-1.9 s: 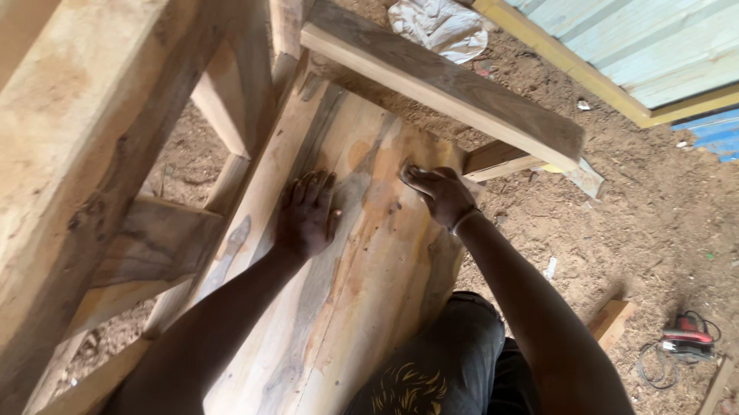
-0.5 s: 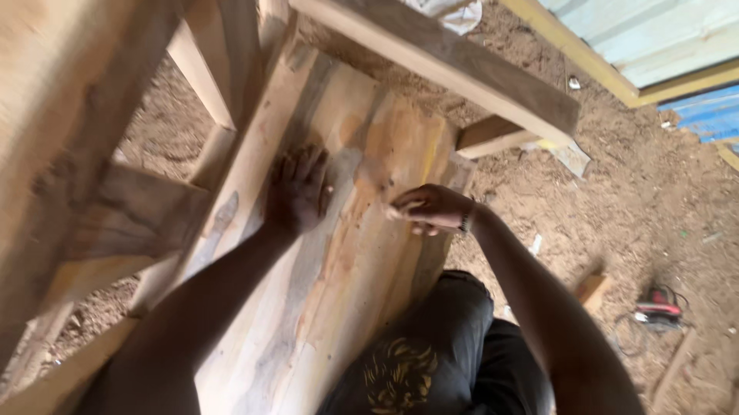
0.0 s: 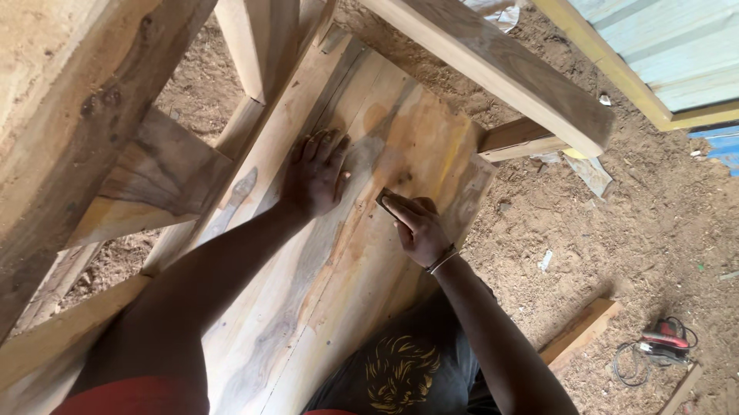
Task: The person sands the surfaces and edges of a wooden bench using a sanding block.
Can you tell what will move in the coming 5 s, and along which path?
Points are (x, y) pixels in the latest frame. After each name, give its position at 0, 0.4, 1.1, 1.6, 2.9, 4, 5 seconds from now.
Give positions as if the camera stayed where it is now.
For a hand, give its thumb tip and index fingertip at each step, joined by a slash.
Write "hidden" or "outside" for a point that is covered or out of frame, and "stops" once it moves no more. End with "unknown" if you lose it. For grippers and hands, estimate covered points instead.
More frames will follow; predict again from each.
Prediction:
small flat sanding block: (391, 206) (377, 214) (367, 229) (375, 222) (389, 207) (368, 223) (372, 226)
right hand: (396, 223)/(382, 201) (384, 228)/(370, 215) (367, 235)/(363, 221) (375, 225)/(377, 223) (391, 206)/(390, 200) (373, 233)/(358, 219) (369, 230)/(373, 226)

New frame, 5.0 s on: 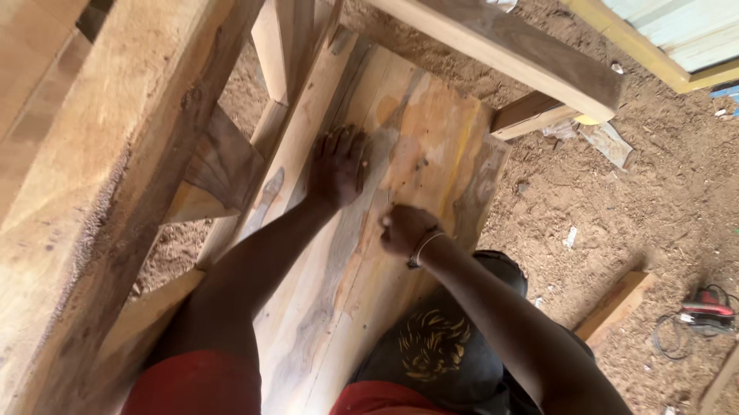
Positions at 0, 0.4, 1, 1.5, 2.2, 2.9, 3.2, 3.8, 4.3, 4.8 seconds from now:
small flat sanding block: (390, 221) (381, 238) (436, 158) (418, 159) (408, 169) (413, 197) (441, 215) (398, 148) (395, 141) (410, 127)
left hand: (364, 162)/(361, 132) (364, 163)/(362, 133) (367, 163)/(365, 130) (367, 165)/(365, 133) (371, 163)/(367, 131) (369, 161)/(363, 131) (366, 163)/(363, 130) (359, 158)/(357, 123) (357, 154)/(356, 119) (352, 154)/(355, 123)
right hand: (388, 226)/(392, 222) (379, 242)/(386, 248) (435, 168)/(432, 142) (430, 173)/(411, 154) (409, 177)/(413, 173) (411, 198)/(407, 193) (434, 207)/(426, 184) (416, 163)/(385, 147) (410, 150)/(389, 140) (423, 132)/(398, 121)

